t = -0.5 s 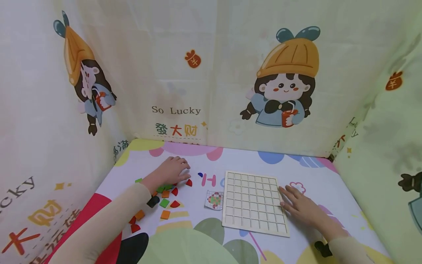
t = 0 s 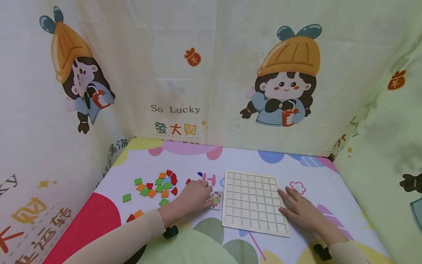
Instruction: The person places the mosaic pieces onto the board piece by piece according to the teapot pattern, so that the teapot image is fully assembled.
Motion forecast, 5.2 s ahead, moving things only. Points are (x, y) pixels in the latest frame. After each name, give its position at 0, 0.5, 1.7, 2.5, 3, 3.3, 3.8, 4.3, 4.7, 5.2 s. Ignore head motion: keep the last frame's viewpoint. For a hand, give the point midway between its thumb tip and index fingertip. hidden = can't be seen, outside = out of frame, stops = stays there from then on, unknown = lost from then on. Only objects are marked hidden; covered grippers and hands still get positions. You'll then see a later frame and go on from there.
blue semicircle mosaic piece: (200, 174) (200, 174) hidden (200, 173) (202, 174) (204, 176) (207, 177) (211, 179) (219, 176) (230, 172)
left hand: (211, 200) (212, 203) (209, 186) (201, 176) (200, 176) (203, 177) (211, 179) (210, 183) (216, 180) (230, 172)

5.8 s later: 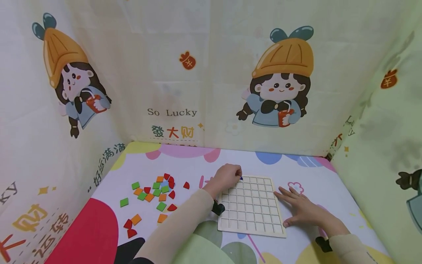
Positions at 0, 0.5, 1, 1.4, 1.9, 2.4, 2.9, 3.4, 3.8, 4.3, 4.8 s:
left hand: (240, 178) (248, 179) (248, 180) (247, 181) (246, 180) (233, 175) (208, 177) (191, 189) (187, 192) (187, 188) (191, 183)

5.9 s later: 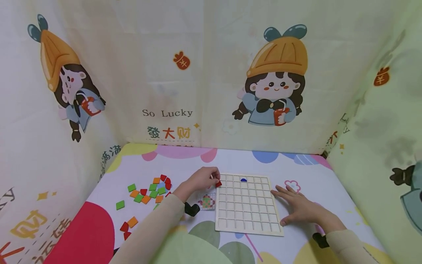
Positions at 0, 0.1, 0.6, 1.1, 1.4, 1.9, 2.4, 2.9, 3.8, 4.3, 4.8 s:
red quarter-circle mosaic piece: (218, 184) (220, 183) (229, 183) (234, 183) stops
left hand: (219, 182) (221, 182) (229, 181) (234, 181) (238, 181) (239, 183) (238, 187) (236, 189) (213, 187) (196, 186) (179, 179)

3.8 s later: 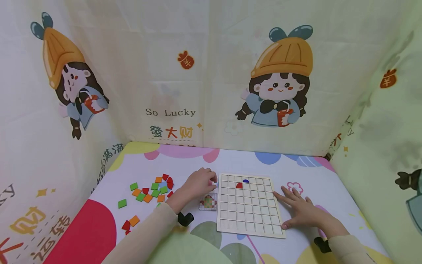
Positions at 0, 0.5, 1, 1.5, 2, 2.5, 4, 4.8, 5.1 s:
orange square mosaic piece: (158, 180) (158, 180) hidden hidden hidden hidden (198, 173) (225, 178) (230, 181)
left hand: (215, 187) (198, 186) (181, 179) (167, 175) (158, 179) (157, 180) (199, 174) (225, 180) (232, 184)

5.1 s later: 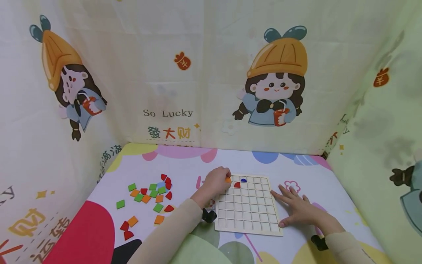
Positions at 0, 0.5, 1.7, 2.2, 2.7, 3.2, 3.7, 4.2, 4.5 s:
orange square mosaic piece: (228, 180) (237, 181) (245, 186) stops
left hand: (230, 183) (238, 182) (245, 188) (239, 183) (225, 178) (197, 175) (173, 174) (159, 179) (160, 179)

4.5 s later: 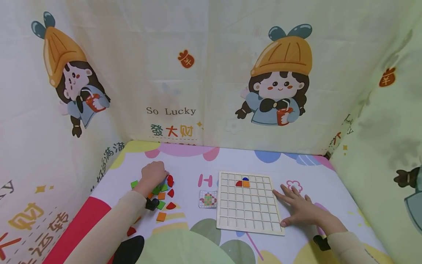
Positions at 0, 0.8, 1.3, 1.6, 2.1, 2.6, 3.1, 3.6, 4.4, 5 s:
red quarter-circle mosaic piece: (166, 174) (177, 171) (187, 170) (197, 170) (214, 171) (229, 174) (241, 176) (251, 179) (253, 187) (254, 187)
left hand: (162, 177) (175, 171) (187, 171) (197, 170) (215, 170) (227, 174) (241, 175) (250, 178) (253, 185) (255, 189)

